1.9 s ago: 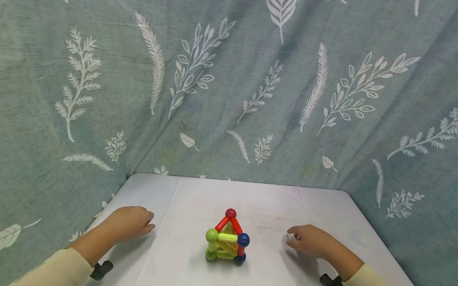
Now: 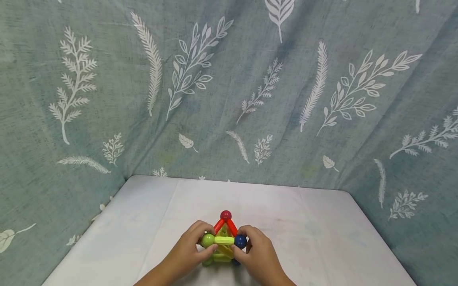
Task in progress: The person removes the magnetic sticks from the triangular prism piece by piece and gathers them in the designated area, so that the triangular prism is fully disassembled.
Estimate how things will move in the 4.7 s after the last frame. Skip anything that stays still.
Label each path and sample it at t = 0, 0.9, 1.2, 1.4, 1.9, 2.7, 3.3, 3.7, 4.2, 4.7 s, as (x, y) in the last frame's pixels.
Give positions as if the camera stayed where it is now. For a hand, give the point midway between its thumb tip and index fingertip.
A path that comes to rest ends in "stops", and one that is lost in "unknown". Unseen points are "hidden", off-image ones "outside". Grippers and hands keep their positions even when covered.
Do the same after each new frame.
dark blue magnetic ball: (240, 241) (241, 241) (242, 242) (241, 242) (246, 241) (241, 244) (247, 243) (249, 241) (263, 228) (273, 224)
left hand: (209, 239) (210, 239) (210, 239) (210, 238) (208, 239) (212, 242) (210, 241) (210, 241) (205, 249) (205, 255)
right hand: (225, 240) (225, 239) (226, 239) (226, 239) (231, 240) (225, 240) (230, 240) (233, 238) (247, 226) (258, 222)

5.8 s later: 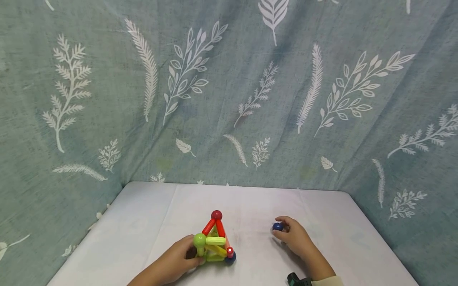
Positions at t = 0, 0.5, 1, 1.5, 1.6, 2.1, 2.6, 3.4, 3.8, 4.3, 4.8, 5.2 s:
short lime green magnetic stick: (215, 241) (216, 241) (215, 241) (215, 240) (215, 240) (216, 241) (214, 242) (216, 245) (216, 244) (223, 242) (235, 236) (250, 234)
right hand: (265, 224) (245, 222) (215, 240) (207, 241) (206, 241) (207, 240) (207, 242) (209, 243) (209, 243) (214, 240) (228, 235) (242, 233)

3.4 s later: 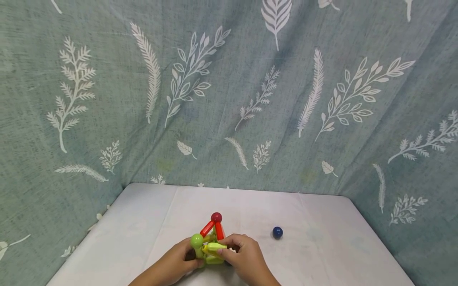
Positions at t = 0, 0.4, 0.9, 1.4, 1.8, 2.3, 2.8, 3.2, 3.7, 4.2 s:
short lime green magnetic stick: (217, 247) (217, 246) (224, 244) (235, 238) (250, 237) (269, 230) (283, 225) (296, 227) (304, 231) (307, 232)
right hand: (209, 246) (209, 246) (215, 243) (228, 237) (242, 236) (260, 228) (276, 224) (289, 226) (297, 230) (300, 232)

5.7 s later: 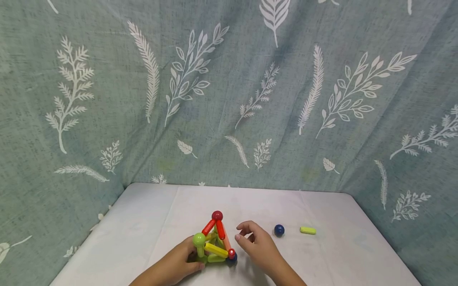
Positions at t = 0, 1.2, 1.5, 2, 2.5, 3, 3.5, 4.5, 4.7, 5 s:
short red magnetic stick: (220, 230) (224, 228) (234, 224) (236, 226) (236, 228) (247, 229) (278, 224) (312, 237) stops
right hand: (227, 232) (215, 230) (227, 223) (226, 226) (227, 228) (240, 226) (273, 223) (308, 235) stops

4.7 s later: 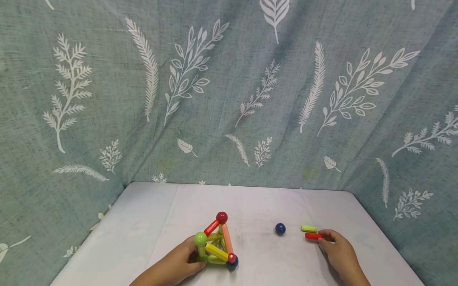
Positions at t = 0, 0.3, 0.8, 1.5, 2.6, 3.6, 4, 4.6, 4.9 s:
short red magnetic stick: (232, 258) (232, 258) (231, 258) (231, 258) (232, 258) (234, 252) (234, 254) (238, 250) (246, 247)
right hand: (309, 235) (309, 235) (309, 234) (282, 230) (219, 257) (220, 259) (221, 260) (225, 255) (234, 251)

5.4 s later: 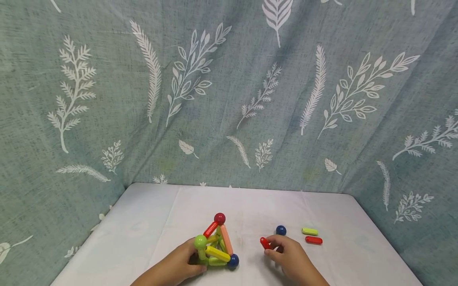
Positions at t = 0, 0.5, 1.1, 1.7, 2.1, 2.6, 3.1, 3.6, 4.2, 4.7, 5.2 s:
short red magnetic stick: (266, 244) (286, 245) (307, 249) (318, 250) stops
right hand: (255, 247) (276, 248) (295, 252) (308, 253) (310, 253) (311, 249) (315, 247) (316, 247) (274, 243) (226, 239) (208, 234)

